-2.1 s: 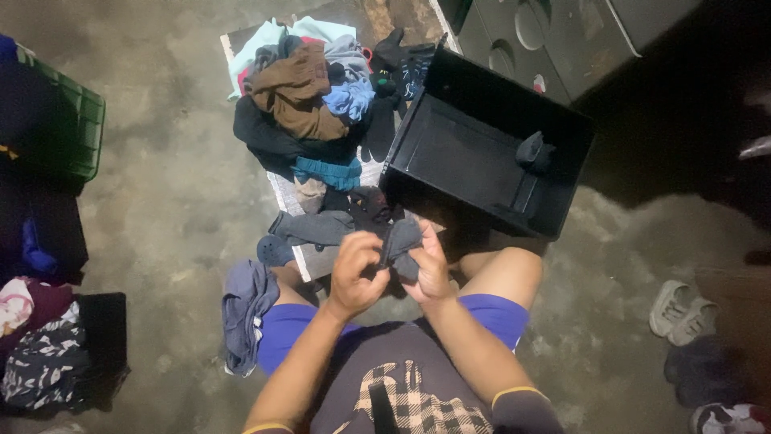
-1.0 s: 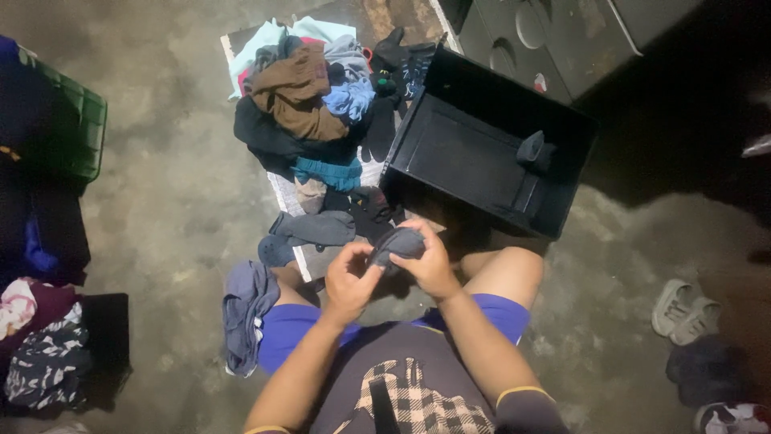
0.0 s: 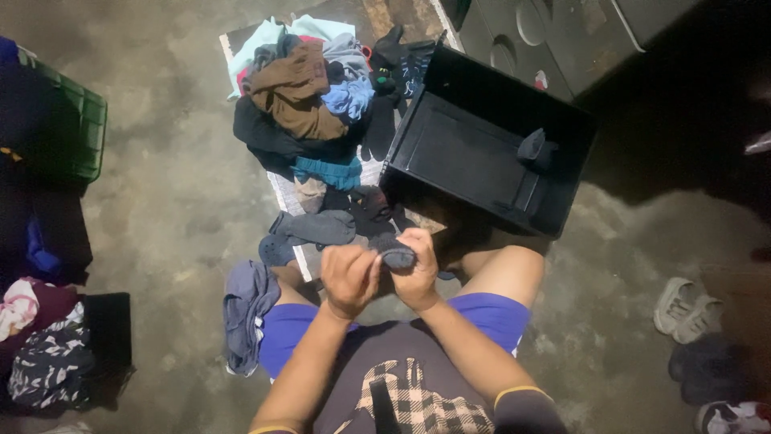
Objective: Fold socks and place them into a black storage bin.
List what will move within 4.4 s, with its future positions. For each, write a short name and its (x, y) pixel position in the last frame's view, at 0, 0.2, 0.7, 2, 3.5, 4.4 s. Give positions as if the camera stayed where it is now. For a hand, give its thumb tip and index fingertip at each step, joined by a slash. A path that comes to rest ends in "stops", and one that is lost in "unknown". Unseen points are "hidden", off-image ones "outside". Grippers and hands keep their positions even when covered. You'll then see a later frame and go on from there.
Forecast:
left hand: (380, 256)/(373, 252) (382, 262)/(378, 247) (377, 255)/(372, 247) (380, 274)/(372, 269) (380, 273)/(373, 245) (397, 261)/(399, 242)
right hand: (386, 256)/(401, 240) (385, 260)/(399, 239) (388, 263)/(386, 237) (393, 256)/(395, 231) (393, 268)/(400, 233) (414, 251)/(412, 239)

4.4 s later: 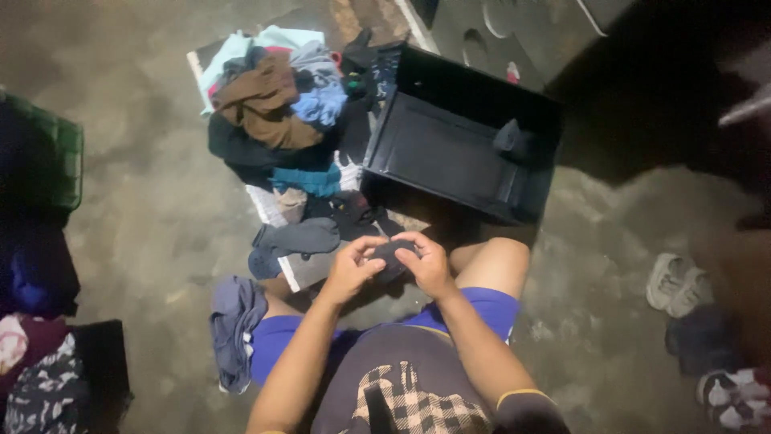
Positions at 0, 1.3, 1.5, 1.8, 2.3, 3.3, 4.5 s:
dark gray pair of socks: (392, 254) (482, 134) (485, 140) (503, 129) (498, 130) stops
left hand: (382, 263)/(384, 244) (469, 132)/(468, 135) (471, 135)/(466, 139) (494, 125)/(482, 127) (501, 140)/(482, 131) (267, 236)/(265, 231) (310, 225)/(286, 210)
right hand: (398, 252)/(396, 239) (528, 209)/(522, 207) (521, 211)/(519, 209) (538, 201)/(531, 196) (513, 215)/(516, 214) (600, 230)/(574, 218) (374, 260)/(370, 236)

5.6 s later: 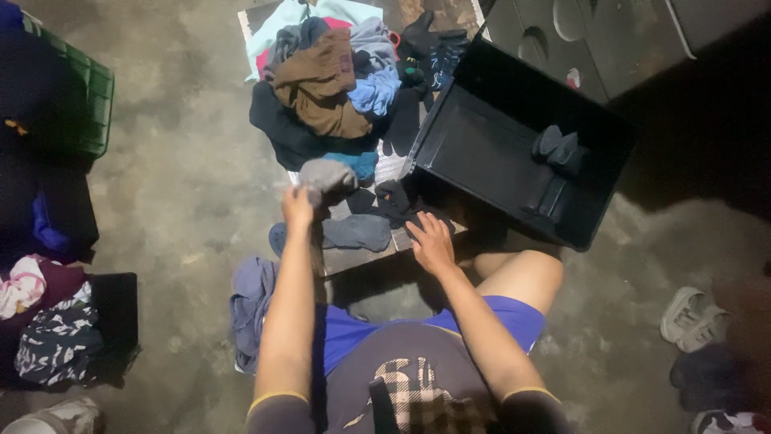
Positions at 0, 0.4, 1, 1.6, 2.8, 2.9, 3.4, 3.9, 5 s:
black sock with red and yellow leaves: (392, 198) (392, 198) (383, 188) (387, 234) (379, 240) (383, 234) (403, 222) (405, 226) (400, 222)
black sock with green and yellow leaves: (412, 71) (412, 71) (412, 71) (412, 71) (412, 71) (412, 71) (412, 71) (412, 71) (372, 228)
left hand: (304, 184)/(300, 183) (361, 198)/(357, 190) (369, 184)/(377, 191) (374, 221)/(378, 226) (359, 212)/(354, 223) (359, 207)/(352, 221) (390, 138)/(389, 134) (411, 85)/(409, 80) (364, 224)/(371, 211)
right hand: (413, 243)/(407, 221) (428, 230)/(430, 221) (433, 227)/(437, 209) (402, 223)/(398, 214) (410, 254)/(409, 248) (415, 245)/(416, 241) (426, 215)/(427, 206) (427, 215)/(426, 207) (417, 221)/(415, 207)

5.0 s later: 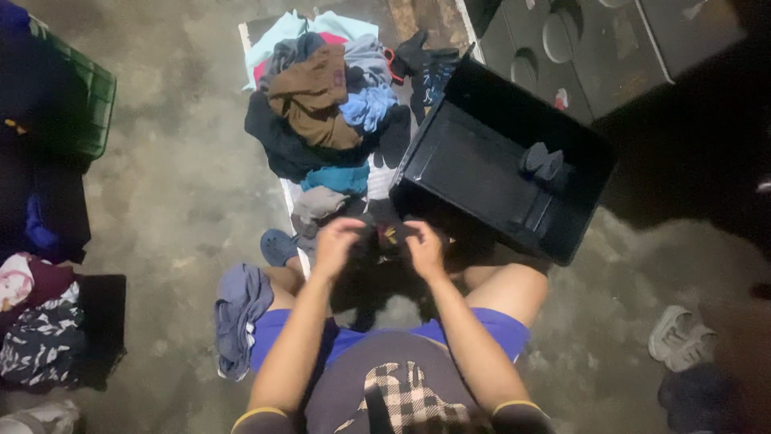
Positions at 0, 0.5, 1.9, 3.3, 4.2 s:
light gray-beige sock: (317, 206) (317, 206) (345, 200) (360, 259) (383, 289)
black sock with green and yellow leaves: (363, 242) (411, 250) (427, 227) stops
left hand: (355, 238)/(362, 226) (353, 247)/(351, 231) (304, 209)/(299, 199) (330, 243)/(333, 245) (374, 299)/(372, 310)
right hand: (408, 236)/(406, 223) (421, 268)/(418, 255) (411, 258)/(430, 226) (389, 269)/(380, 255) (396, 294)/(389, 287)

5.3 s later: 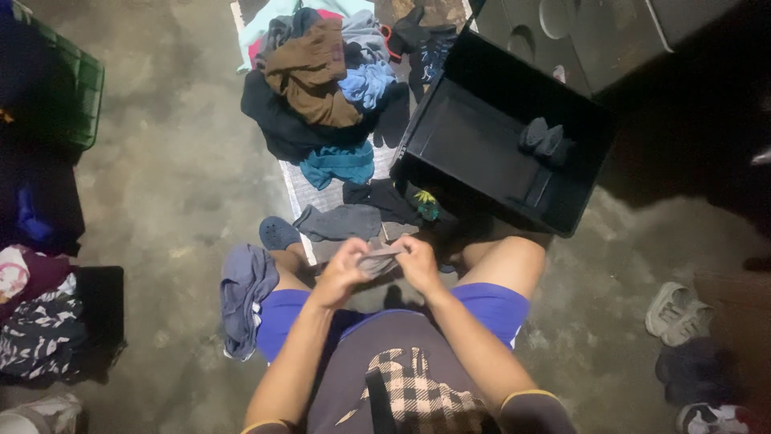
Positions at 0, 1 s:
left hand: (360, 273)/(362, 252) (397, 259)/(395, 216)
right hand: (397, 253)/(391, 251) (428, 215)/(405, 198)

